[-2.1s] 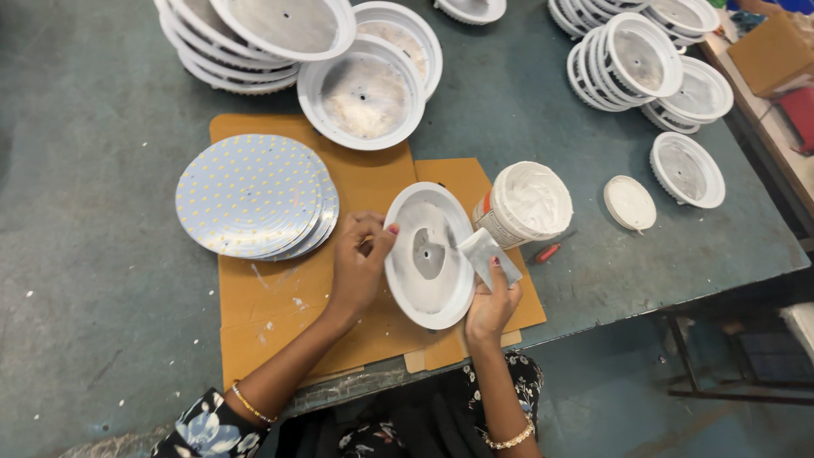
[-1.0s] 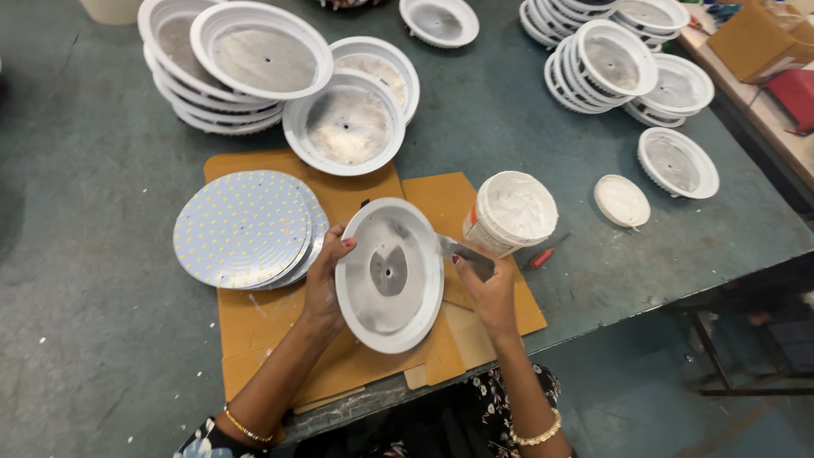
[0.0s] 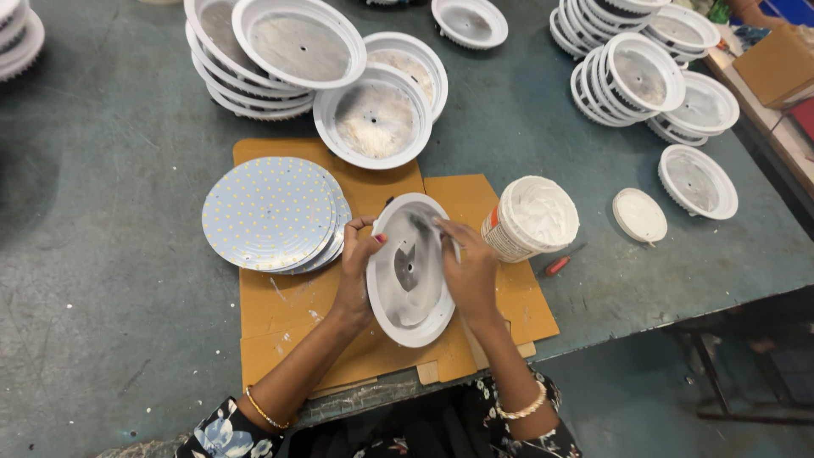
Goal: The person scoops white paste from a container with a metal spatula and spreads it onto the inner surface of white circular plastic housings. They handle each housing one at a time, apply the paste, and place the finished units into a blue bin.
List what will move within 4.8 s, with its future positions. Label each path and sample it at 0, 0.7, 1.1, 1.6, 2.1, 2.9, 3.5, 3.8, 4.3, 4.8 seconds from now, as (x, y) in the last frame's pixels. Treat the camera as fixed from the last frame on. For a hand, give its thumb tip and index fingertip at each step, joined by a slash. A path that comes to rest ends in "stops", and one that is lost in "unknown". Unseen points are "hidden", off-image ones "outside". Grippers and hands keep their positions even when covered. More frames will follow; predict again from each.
flat metal spatula: (435, 229) (431, 226) (397, 312) (447, 295) (426, 241) (427, 260) (434, 237) (451, 284) (430, 270) (416, 316)
right hand: (445, 242)/(439, 221) (427, 226)/(427, 226) (412, 317)/(385, 291) (448, 298)/(439, 277) (426, 259)/(417, 230) (433, 266)/(417, 247) (446, 249)/(431, 227) (461, 289)/(440, 268) (446, 275)/(428, 257) (422, 320)/(416, 300)

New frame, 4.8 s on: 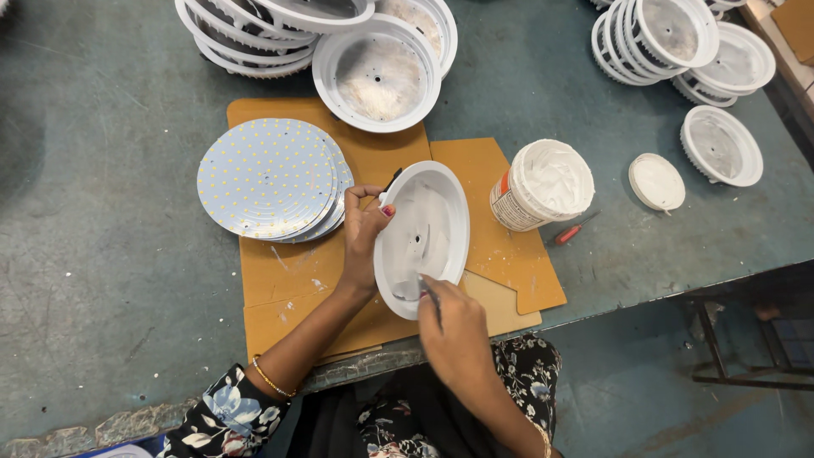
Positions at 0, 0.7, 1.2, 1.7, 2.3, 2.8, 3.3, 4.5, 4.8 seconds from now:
white round plastic housing: (421, 239) (421, 242) (442, 254) (463, 265) stops
flat metal spatula: (422, 293) (457, 271) (509, 225) (548, 182) (568, 171) (576, 176) (498, 208) (486, 216) (483, 226)
round LED board with metal back: (266, 178) (266, 178) (266, 178) (278, 183) (272, 183) (273, 138) (416, 227) (432, 243) (432, 241)
left hand: (387, 210)/(380, 192) (381, 201)/(381, 197) (391, 211)/(386, 192) (346, 176)/(270, 130) (338, 187)/(268, 141) (315, 159)/(261, 109) (364, 197)/(416, 195) (408, 256)/(436, 198) (412, 248)/(436, 198)
right hand: (428, 296)/(422, 276) (470, 281)/(451, 264) (513, 241)/(506, 228) (544, 203)/(539, 171) (561, 177)/(576, 157) (570, 180)/(581, 159) (504, 213)/(510, 195) (483, 214)/(474, 212) (467, 224)/(466, 206)

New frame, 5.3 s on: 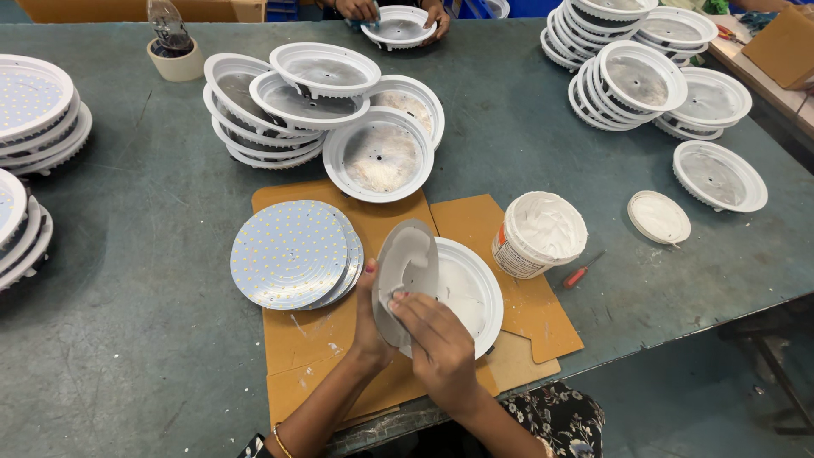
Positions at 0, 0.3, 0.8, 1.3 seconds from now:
flat metal spatula: (399, 305) (425, 295) (425, 307) (432, 305)
left hand: (365, 271)/(399, 265) (348, 253)/(400, 243) (348, 259)/(394, 248) (370, 276)/(394, 248)
right hand: (411, 323)/(395, 299) (447, 303)/(425, 288) (443, 321)/(425, 297) (425, 305)/(420, 288)

